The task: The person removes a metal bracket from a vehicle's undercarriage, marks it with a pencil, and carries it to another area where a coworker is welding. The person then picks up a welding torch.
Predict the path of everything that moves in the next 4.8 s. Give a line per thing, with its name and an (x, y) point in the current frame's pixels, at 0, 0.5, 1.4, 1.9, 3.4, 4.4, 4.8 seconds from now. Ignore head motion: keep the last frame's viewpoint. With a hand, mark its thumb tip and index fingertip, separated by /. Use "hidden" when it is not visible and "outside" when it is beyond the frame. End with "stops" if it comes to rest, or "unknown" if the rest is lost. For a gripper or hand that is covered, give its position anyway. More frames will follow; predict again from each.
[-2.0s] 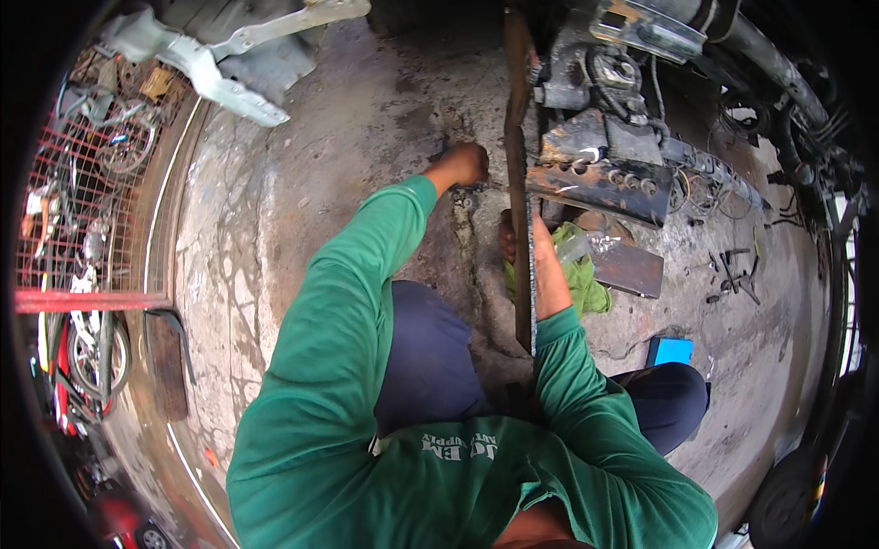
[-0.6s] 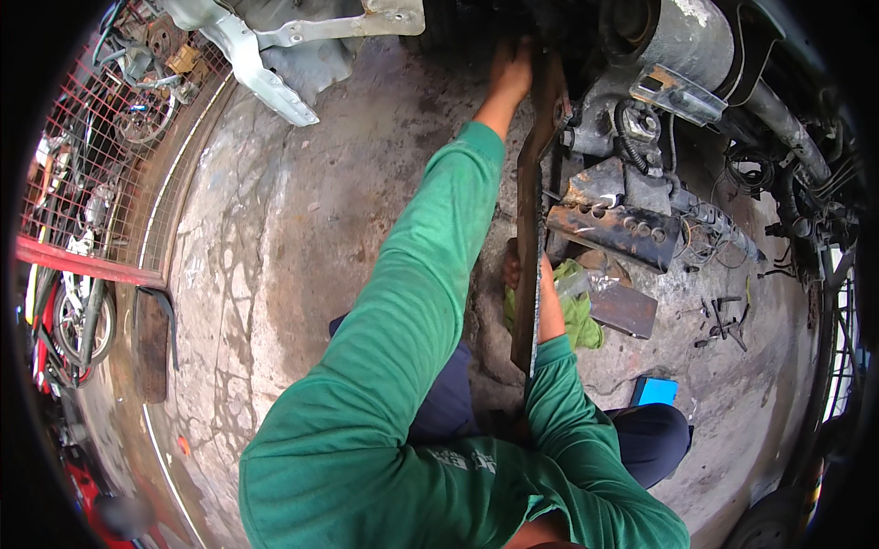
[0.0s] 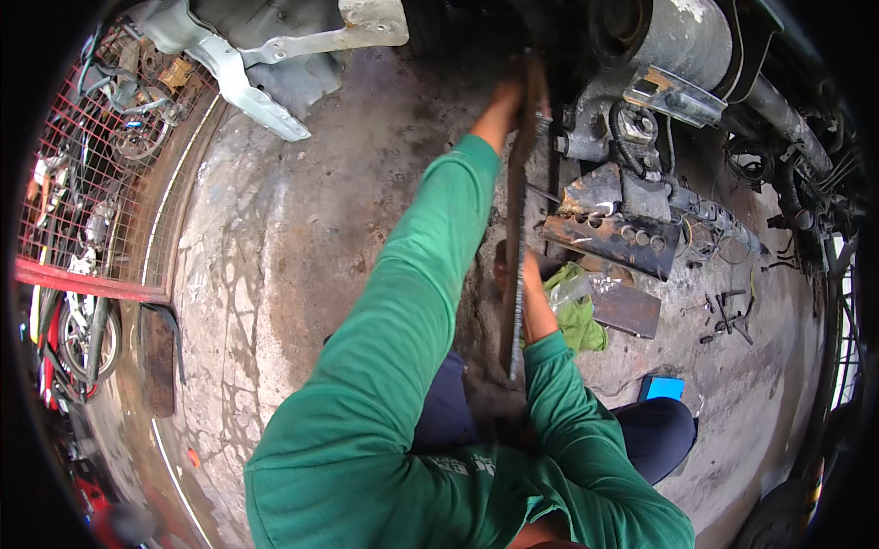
rusty stepped metal bracket plate: (519, 213) (449, 210) (430, 220) (420, 219) (422, 221) (403, 273) (410, 261)
long metal bolt: hidden (448, 45) (392, 72) (313, 99) hidden (511, 186) (511, 186)
left hand: (492, 53)/(511, 73) (389, 32)/(417, 48) (339, 90)/(353, 81) (304, 101)/(309, 101) (405, 218)/(401, 225) (405, 280)/(390, 283) (414, 281)/(400, 285)
right hand: (511, 226)/(492, 255) (472, 225)/(459, 262) (448, 241)/(442, 260) (447, 241)/(434, 260) (433, 271)/(439, 280) (641, 395)/(608, 312) (689, 245)/(718, 188)

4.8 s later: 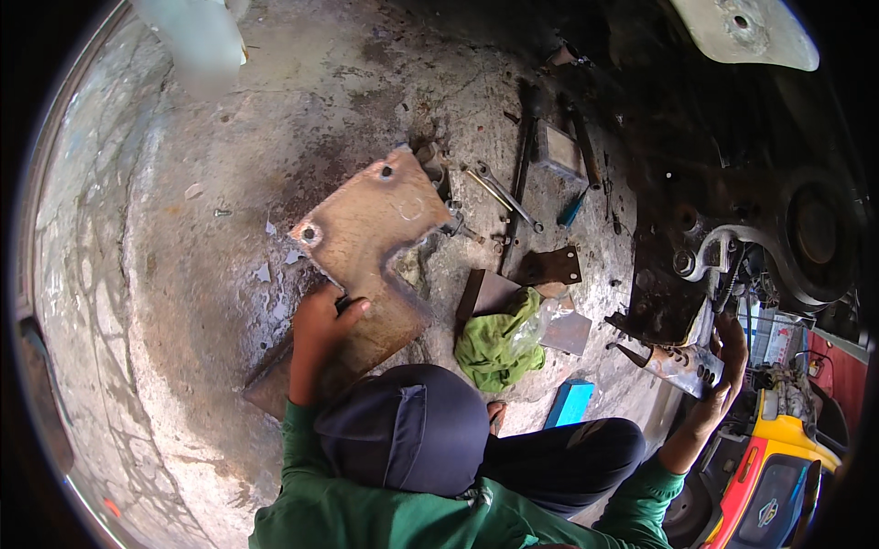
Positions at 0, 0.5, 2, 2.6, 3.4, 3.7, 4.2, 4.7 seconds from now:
rusty stepped metal bracket plate: (360, 274) (454, 312) (456, 343) (457, 350) (470, 354) (466, 345) (457, 345) (464, 349)
yellow pencil: hidden hidden hidden hidden hidden (549, 238) (622, 323) (701, 446)
left hand: (366, 306)/(342, 305) (432, 342)/(413, 325) (450, 353)/(438, 339) (443, 341)/(431, 326) (440, 329)/(417, 316) (446, 332)/(414, 320) (440, 316)/(405, 324) (453, 314)/(415, 326)
right hand: (725, 385)/(737, 318) (718, 379)/(726, 312) (741, 417)/(767, 329) (712, 376)/(708, 357) (572, 257)/(573, 253) (561, 225)/(561, 218) (657, 393)/(646, 373) (684, 434)/(686, 426)

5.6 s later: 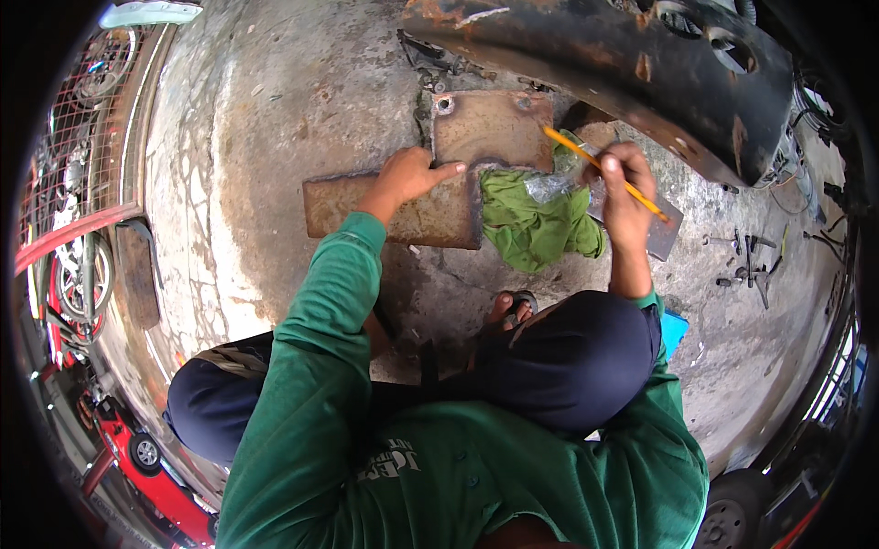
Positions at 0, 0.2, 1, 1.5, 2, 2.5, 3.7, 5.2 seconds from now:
yellow pencil: (604, 174) (571, 174) (645, 179) (685, 423) hidden hidden hidden (572, 191)
left hand: (465, 169)/(427, 177) (468, 172)/(429, 178) outside outside outside (348, 7)/(339, 9) (354, 3)/(348, 8) (453, 172)/(465, 92)
right hand: (599, 163)/(595, 146) (550, 158)/(554, 140) (599, 201)/(601, 197) (682, 369)/(685, 349) unknown

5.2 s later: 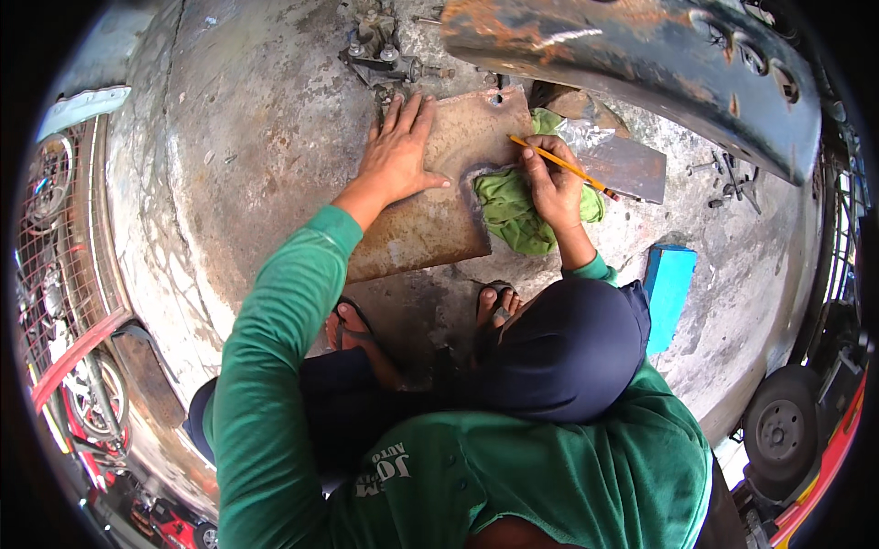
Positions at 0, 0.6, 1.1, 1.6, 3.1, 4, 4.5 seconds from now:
yellow pencil: (563, 166) (562, 170) (560, 171) (559, 170) (537, 168) (557, 169) (556, 169)
left hand: (439, 181)/(428, 98) (444, 183)/(413, 101) (445, 184)/(386, 115) (446, 183)/(397, 117) (428, 182)/(396, 126) stops

